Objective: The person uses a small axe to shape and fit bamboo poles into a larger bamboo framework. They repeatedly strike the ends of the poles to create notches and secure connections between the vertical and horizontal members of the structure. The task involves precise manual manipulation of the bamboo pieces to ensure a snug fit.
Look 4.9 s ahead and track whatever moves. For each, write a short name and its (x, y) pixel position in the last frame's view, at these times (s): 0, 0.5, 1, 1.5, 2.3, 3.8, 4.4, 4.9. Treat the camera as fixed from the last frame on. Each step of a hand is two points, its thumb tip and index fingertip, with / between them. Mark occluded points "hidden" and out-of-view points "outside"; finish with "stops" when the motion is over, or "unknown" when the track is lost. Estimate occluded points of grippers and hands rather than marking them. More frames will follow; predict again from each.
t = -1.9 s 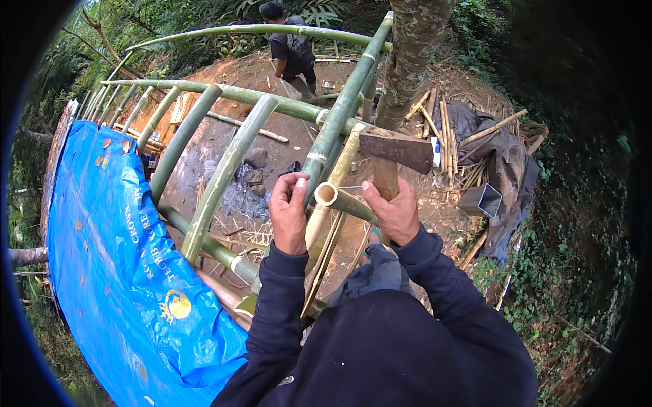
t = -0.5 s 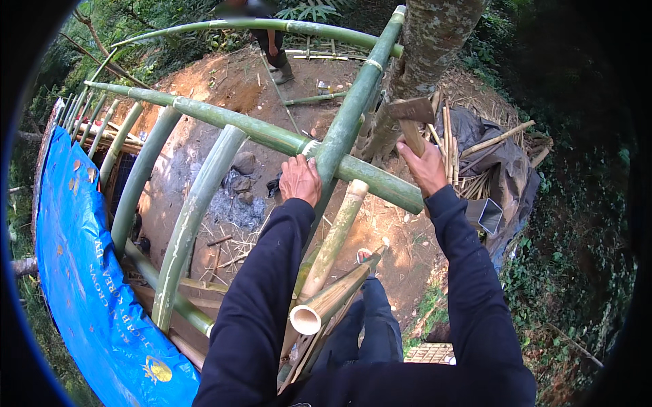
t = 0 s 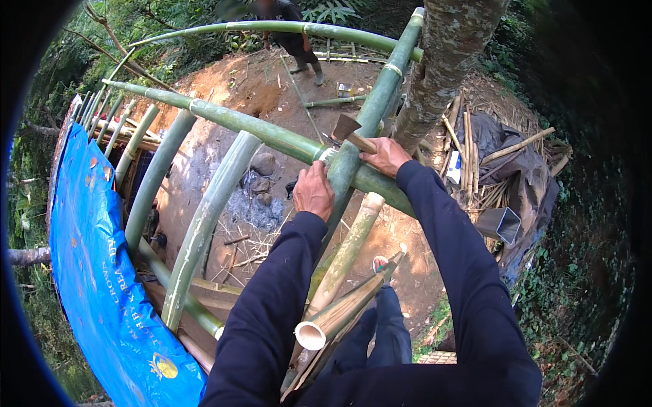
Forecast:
left hand: (323, 172)/(321, 169) (311, 159)/(308, 161) (330, 152)/(330, 152) (331, 154)/(332, 153) (333, 154)/(333, 151) (338, 155)/(336, 151) stops
right hand: (361, 157)/(357, 141) (357, 157)/(355, 140) (359, 159)/(356, 142) (359, 160)/(355, 139) (359, 162)/(352, 139) (358, 161)/(353, 136) (368, 152)/(374, 145) (366, 153)/(377, 148)

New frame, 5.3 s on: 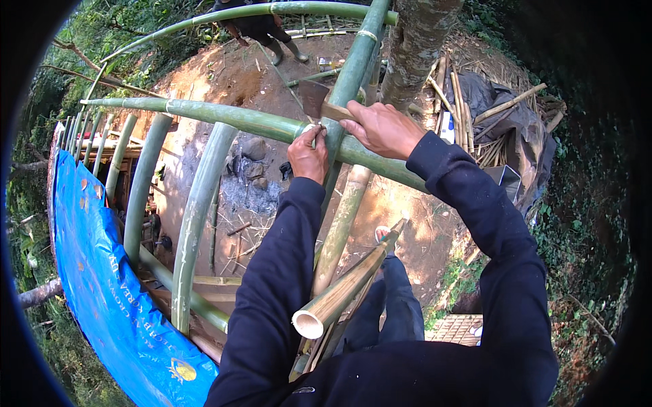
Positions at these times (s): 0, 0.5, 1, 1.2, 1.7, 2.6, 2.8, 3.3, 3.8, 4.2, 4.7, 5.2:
small axe with wooden handle: (336, 112) (331, 82) (333, 118) (342, 87) (337, 111) (346, 88) (330, 101) (353, 100) (354, 105) (349, 115) (351, 115) (346, 111)
left hand: (321, 131)/(318, 126) (318, 135)/(316, 130) (324, 131)/(320, 127) (320, 131)/(316, 127) (323, 134)/(320, 129) (322, 132)/(318, 128) (319, 132)/(317, 127) (322, 134)/(318, 128) (331, 184)/(300, 185) stops
right hand: (345, 121)/(357, 114) (335, 101)/(345, 97) (344, 126)/(357, 120) (342, 106)/(352, 108) (349, 121)/(364, 116) (341, 115)/(356, 118) (341, 117)/(357, 118) (359, 112)/(366, 116) (359, 111)/(361, 117) (355, 120)/(357, 132) (357, 129)/(358, 129) (355, 125)/(360, 111)

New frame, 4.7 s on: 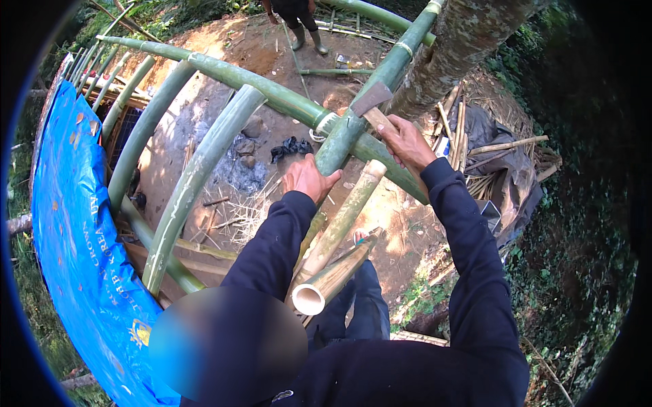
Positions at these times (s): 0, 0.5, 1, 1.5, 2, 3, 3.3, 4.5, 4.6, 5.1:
small axe with wooden handle: (377, 115) (375, 110) (373, 90) (384, 93) (371, 120) (366, 111) (365, 115) (360, 118) (388, 78) (362, 123)
right hand: (380, 129)/(379, 129) (380, 125)/(386, 113) (378, 111)/(382, 97) (376, 116)/(382, 107) (375, 131)/(376, 136) (379, 127)/(387, 121) (377, 128)/(387, 123) (373, 125)/(385, 118) (381, 100)/(391, 100) (369, 136)/(383, 130)

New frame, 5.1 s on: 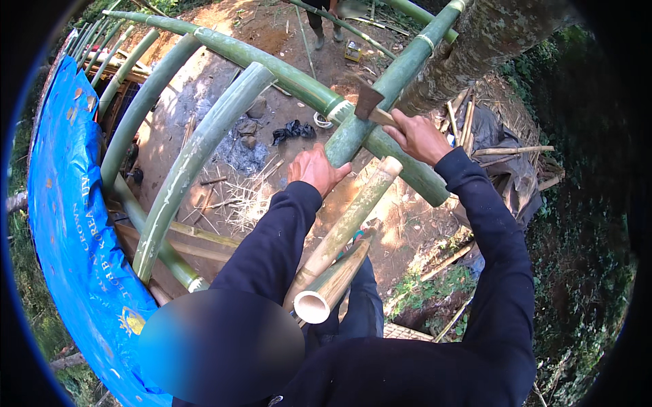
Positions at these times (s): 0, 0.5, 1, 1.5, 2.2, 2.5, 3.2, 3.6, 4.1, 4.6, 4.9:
small axe with wooden handle: (377, 112) (378, 109) (472, 192) (445, 337) (338, 326) (376, 308) (390, 296) (382, 305) (390, 300) (379, 301) (376, 297)
left hand: (346, 167)/(319, 157) (348, 164)/(320, 154) (337, 140)/(314, 138) (193, 179)/(193, 175) (189, 335)/(195, 327) (177, 362)/(172, 360) (211, 347)/(192, 340) unknown
right hand: (383, 126)/(399, 121) (386, 123)/(399, 120) (464, 203)/(458, 204) (462, 320)/(458, 322) (336, 345)/(349, 333) (364, 323)/(372, 306) (379, 317)/(386, 302) (372, 325)/(380, 311) (381, 321)/(387, 307) (373, 324)/(381, 308) (372, 320)/(379, 304)

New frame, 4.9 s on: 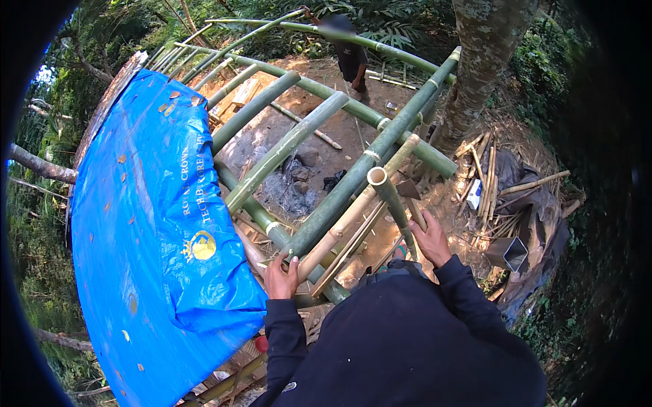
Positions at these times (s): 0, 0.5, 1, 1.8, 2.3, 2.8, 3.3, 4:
small axe with wooden handle: (413, 206) (404, 209) (417, 207) (402, 188) (370, 171) (374, 170) (361, 165) (372, 166)
left hand: (295, 260)/(285, 256) (281, 272)/(273, 269) (283, 271)/(274, 269) (262, 272)/(256, 265) (263, 272)/(256, 269) (267, 273)/(264, 273) (270, 274)/(267, 275) (291, 270)/(267, 259)
right hand: (412, 223)/(416, 218) (403, 224)/(405, 219) (415, 222)/(416, 215) (402, 197)/(404, 183) (368, 182)/(373, 170) (370, 192)/(381, 171) (363, 187)/(375, 164) (366, 184)/(377, 162)

